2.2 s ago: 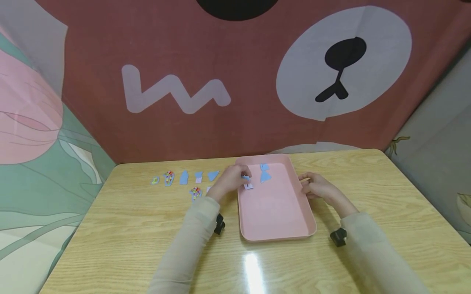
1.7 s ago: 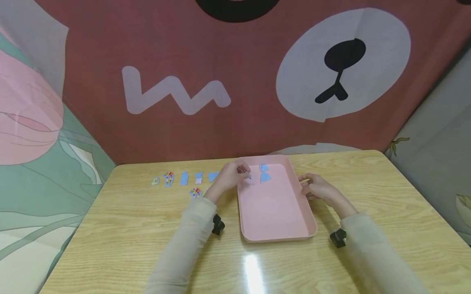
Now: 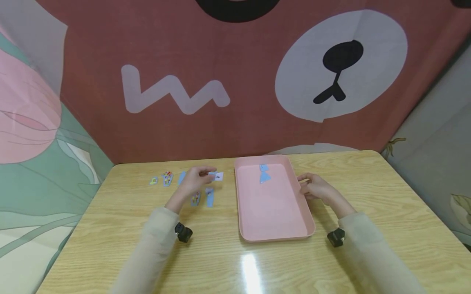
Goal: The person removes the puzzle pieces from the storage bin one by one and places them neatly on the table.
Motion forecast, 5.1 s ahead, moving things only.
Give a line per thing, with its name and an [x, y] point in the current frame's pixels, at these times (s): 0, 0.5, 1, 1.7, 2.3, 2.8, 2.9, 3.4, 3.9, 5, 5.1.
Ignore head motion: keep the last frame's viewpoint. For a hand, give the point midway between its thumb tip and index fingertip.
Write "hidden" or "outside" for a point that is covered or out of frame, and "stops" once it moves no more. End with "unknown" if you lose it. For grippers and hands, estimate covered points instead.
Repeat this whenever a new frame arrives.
blue and white puzzle piece: [216, 176] [197, 180] [182, 188] [178, 195] stops
left hand: [217, 173] [197, 180] [182, 188] [177, 195] [177, 195] [184, 186] [191, 183] [230, 174] [256, 169] [269, 167] [269, 169]

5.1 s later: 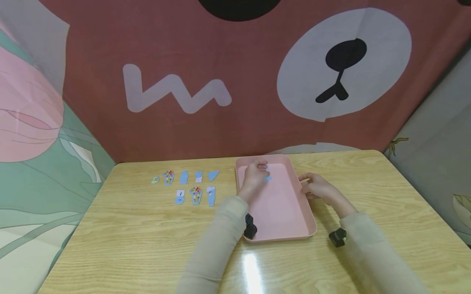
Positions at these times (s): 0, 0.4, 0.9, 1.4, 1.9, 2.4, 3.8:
blue triangular puzzle piece: [267, 177] [267, 177] [266, 176] [269, 179] [271, 181] [271, 181] [249, 169]
left hand: [270, 168] [268, 173] [267, 177] [268, 179] [270, 182] [271, 181] [247, 166]

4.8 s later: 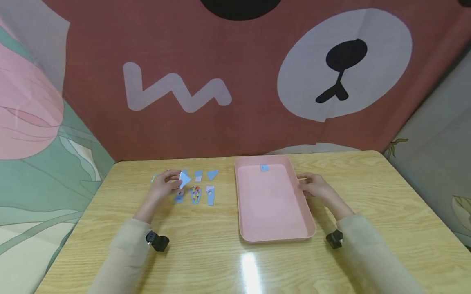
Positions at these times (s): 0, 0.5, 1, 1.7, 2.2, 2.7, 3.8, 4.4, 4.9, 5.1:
blue triangular puzzle piece: [185, 180] [170, 190] [165, 193] stops
left hand: [183, 176] [168, 187] [163, 191] [162, 193] [163, 193] [164, 190] [231, 167] [261, 161] [272, 165] [273, 167]

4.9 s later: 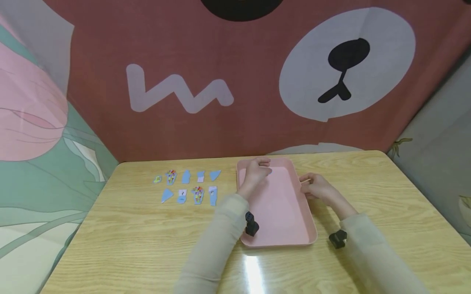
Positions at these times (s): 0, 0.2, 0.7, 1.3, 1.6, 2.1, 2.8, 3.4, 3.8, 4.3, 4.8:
left hand: [274, 165] [275, 168] [267, 171] [266, 174] [269, 174] [271, 175] [271, 177] [271, 177] [274, 174] [277, 169] [273, 164]

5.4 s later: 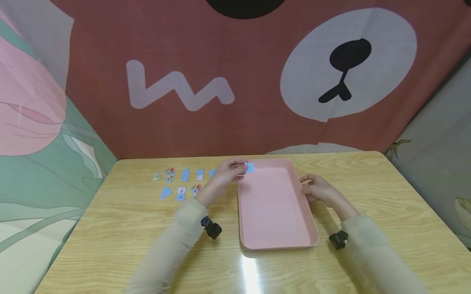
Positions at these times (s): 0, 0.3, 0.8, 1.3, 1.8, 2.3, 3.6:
blue square puzzle piece: [249, 167] [230, 170] [192, 172] [166, 178] [151, 187] [151, 191] [153, 192]
left hand: [249, 164] [229, 167] [191, 169] [165, 176] [149, 184] [149, 189] [150, 191]

